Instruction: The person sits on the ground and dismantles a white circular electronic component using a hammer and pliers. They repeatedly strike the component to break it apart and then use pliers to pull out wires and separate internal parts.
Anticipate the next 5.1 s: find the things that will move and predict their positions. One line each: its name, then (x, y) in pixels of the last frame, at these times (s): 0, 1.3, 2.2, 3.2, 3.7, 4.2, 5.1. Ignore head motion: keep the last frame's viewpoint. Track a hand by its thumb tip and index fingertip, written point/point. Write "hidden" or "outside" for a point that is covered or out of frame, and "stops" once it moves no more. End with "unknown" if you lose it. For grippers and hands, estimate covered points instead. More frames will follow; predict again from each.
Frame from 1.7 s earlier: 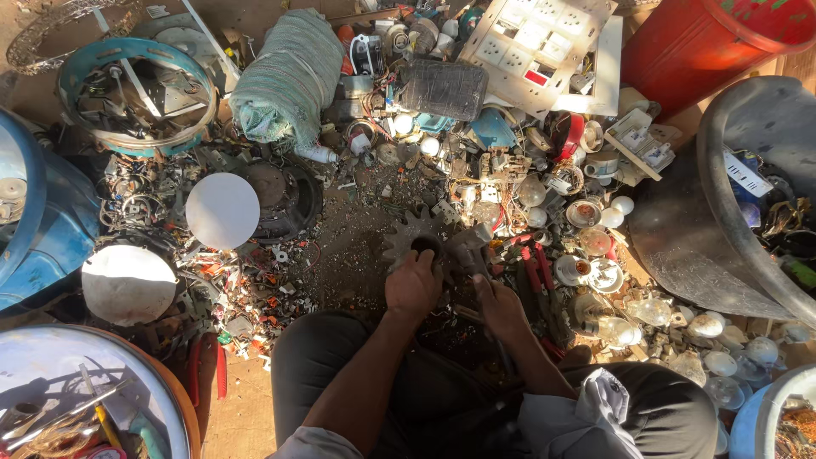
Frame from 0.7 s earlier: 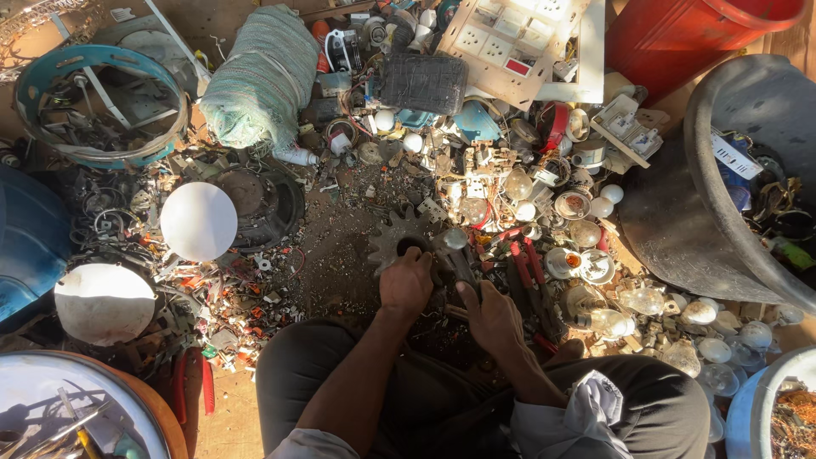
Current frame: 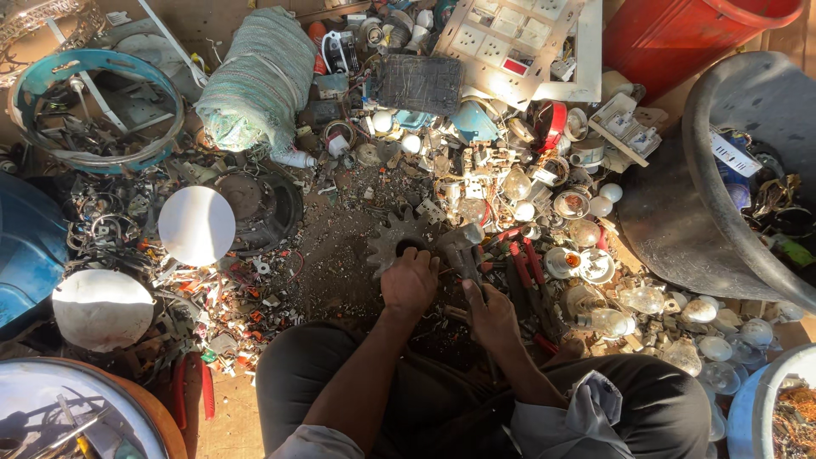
metal-headed hammer: (468, 268) (480, 295) (486, 305) (464, 287) (466, 281) (459, 285) (468, 283)
small electrical component: (422, 255) (436, 261) (444, 279) (419, 257) stops
left hand: (436, 258)/(426, 263) (438, 275)/(435, 269) (442, 285)/(441, 278) (427, 270)/(425, 266) stops
right hand: (468, 279)/(471, 306) (449, 266)/(451, 257) (452, 283)/(454, 266) (464, 315)/(479, 283) stops

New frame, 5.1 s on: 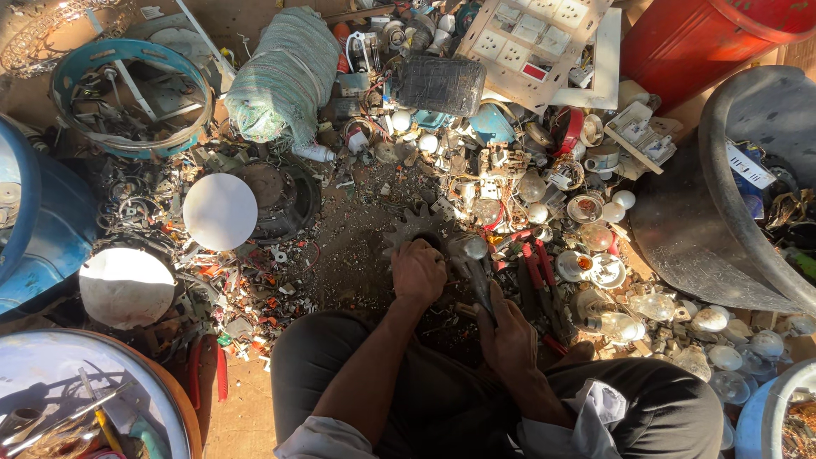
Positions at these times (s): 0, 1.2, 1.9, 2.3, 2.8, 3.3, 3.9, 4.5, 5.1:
metal-headed hammer: (479, 278) (479, 277) (489, 293) (491, 309) stops
small electrical component: (433, 252) (434, 251) (447, 257) (468, 300) (458, 347) (463, 340) (457, 334) (446, 339) (449, 338)
left hand: (440, 263)/(439, 259) (433, 263)/(439, 255) (450, 255)/(451, 252) (463, 296)/(468, 300) (443, 329)/(454, 338) (458, 339)/(467, 332) (447, 328)/(456, 319) (429, 328)/(437, 327) (443, 327)/(449, 323)
right hand: (478, 309)/(492, 280) (479, 304)/(490, 276) (481, 311)/(491, 307) (475, 299)/(472, 296) (468, 342)/(460, 341) (473, 336)/(467, 332) (463, 333)/(459, 326) (454, 343)/(452, 329) (456, 340)/(452, 330)

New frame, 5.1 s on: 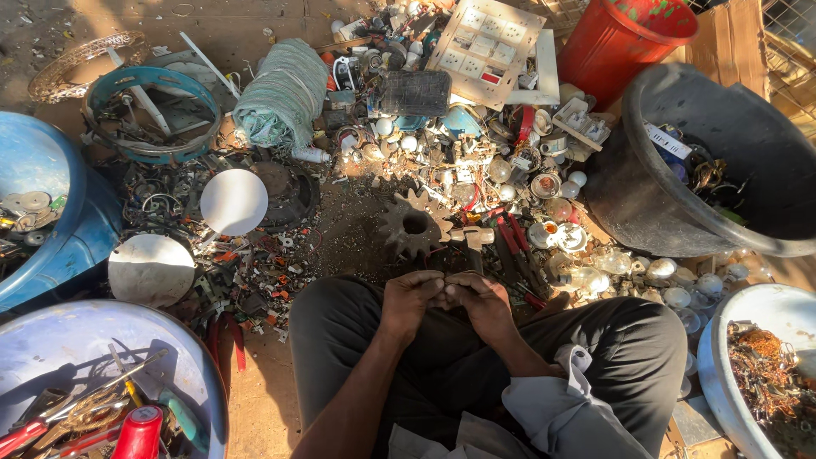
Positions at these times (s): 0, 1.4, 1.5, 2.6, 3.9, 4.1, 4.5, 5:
metal-headed hammer: (476, 260) (476, 260) (476, 260) (476, 260) (464, 263) (465, 260) (466, 259) (447, 245)
small electrical component: (445, 288) hidden hidden (428, 261) (409, 245) (409, 239) (410, 241) (398, 240)
left hand: (439, 280)/(444, 277) (262, 249)/(268, 248) (256, 254)/(260, 250) (431, 258)/(421, 246) (409, 244)/(407, 234) (412, 240)/(410, 230) (413, 241)/(414, 233) (407, 249)/(405, 250)
right hand: (451, 288)/(446, 281) (593, 293)/(592, 295) (603, 298)/(605, 299) (441, 271)/(435, 259) (452, 278)/(459, 282) (452, 274)/(456, 279) (453, 270)/(455, 279) (451, 273)/(460, 252)

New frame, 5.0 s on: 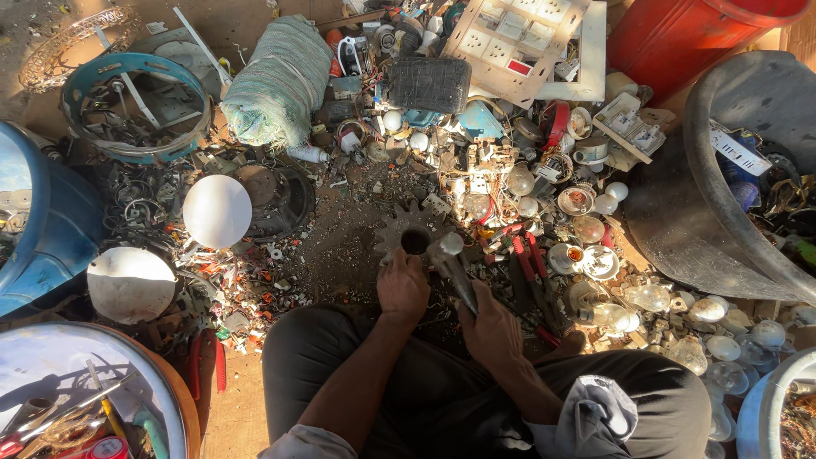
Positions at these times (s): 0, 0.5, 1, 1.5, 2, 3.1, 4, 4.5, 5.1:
metal-headed hammer: (458, 277) (455, 280) (458, 278) (458, 280) (460, 283) (456, 274) (511, 293) (474, 274) (465, 274)
small electrical component: (407, 258) (405, 256) (404, 257) (406, 257) (407, 259) (406, 256) (406, 256) (411, 256) (419, 268)
left hand: (416, 268)/(413, 269) (414, 269)/(413, 267) (415, 267)/(414, 267) (415, 268)/(412, 266) (416, 268)/(414, 267) (420, 264)/(418, 262) (416, 267)/(414, 263) (423, 268)/(421, 248) (423, 269)/(419, 269)
right hand: (460, 306)/(473, 282) (462, 307)/(470, 283) (454, 307)/(467, 282) (459, 304)/(468, 277) (461, 307)/(470, 283) (458, 299)/(465, 278) (487, 304)/(489, 292) (472, 294)/(479, 275) (465, 294)/(469, 278)

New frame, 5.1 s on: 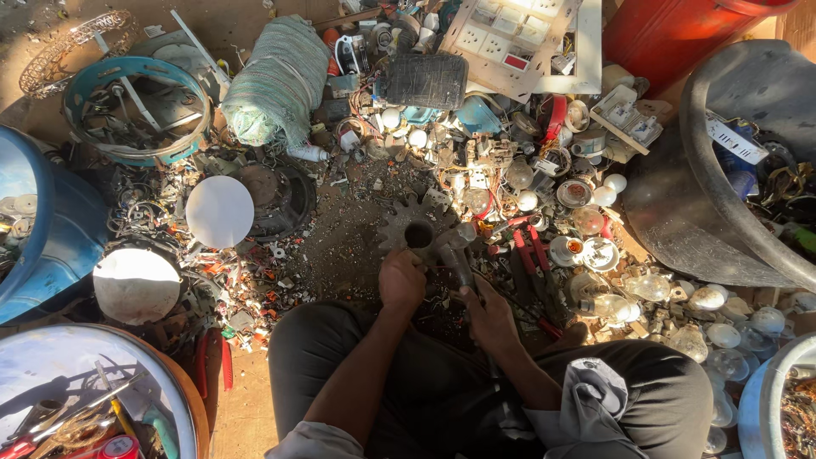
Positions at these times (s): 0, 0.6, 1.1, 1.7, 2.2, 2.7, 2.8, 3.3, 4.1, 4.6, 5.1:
metal-headed hammer: (463, 268) (447, 273) (451, 267) (445, 270) (449, 270) (440, 271) (445, 268) (459, 265) (476, 283) (477, 290) (476, 279)
small electrical component: (417, 263) (415, 263) (411, 262) (410, 262) (410, 259) (407, 259) (410, 258) (410, 261) hidden hidden (462, 303)
left hand: (421, 264)/(417, 263) (419, 267)/(417, 267) (416, 263)/(416, 266) (416, 264)/(414, 264) (418, 264)/(414, 265) (416, 266)/(414, 262) (417, 265)/(413, 262) (419, 263)/(413, 259) (418, 258)/(413, 252) (417, 254)/(413, 248) (460, 305)/(461, 298)
right hand: (463, 287)/(466, 271) (452, 297)/(461, 274) (454, 294)/(459, 271) (452, 298)/(459, 271) (454, 292)/(464, 265) (450, 295)/(458, 270) (453, 294)/(462, 269) (465, 286)/(466, 272) (463, 306)/(481, 307) (481, 290)/(498, 277) (465, 300)/(454, 301)

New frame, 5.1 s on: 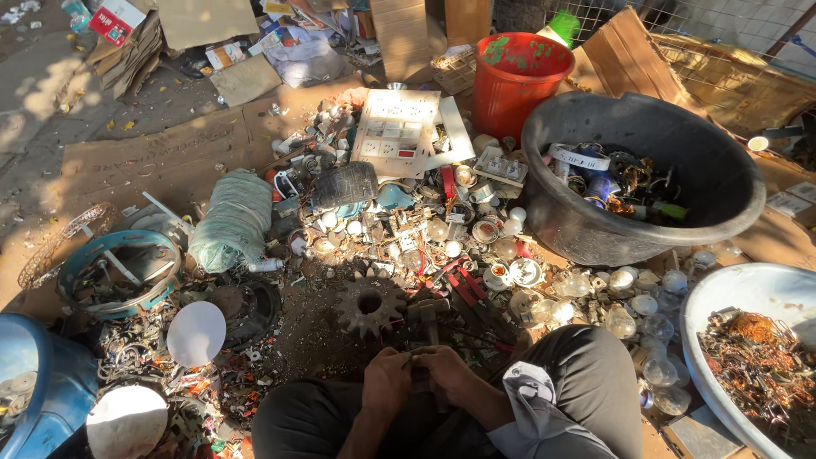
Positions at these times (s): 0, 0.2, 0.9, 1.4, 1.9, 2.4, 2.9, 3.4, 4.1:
small electrical component: (411, 361) (404, 358) (408, 363) (411, 367) (415, 388) (413, 396) (412, 401) (402, 377) (408, 381)
left hand: (409, 362)/(410, 357) (406, 359)/(401, 341) (414, 364)/(411, 354) (402, 370)/(398, 361) (409, 390)/(409, 388) (403, 396)/(403, 389) (405, 394)/(406, 389) (397, 381)/(402, 373) (408, 385)/(409, 380)
right hand: (412, 357)/(404, 361) (413, 353)/(405, 355) (430, 376)/(425, 347) (432, 362)/(425, 357) (427, 384)/(420, 379) (422, 392)/(417, 387) (423, 388)/(419, 386) (463, 338)/(423, 349) (454, 344)/(418, 358)

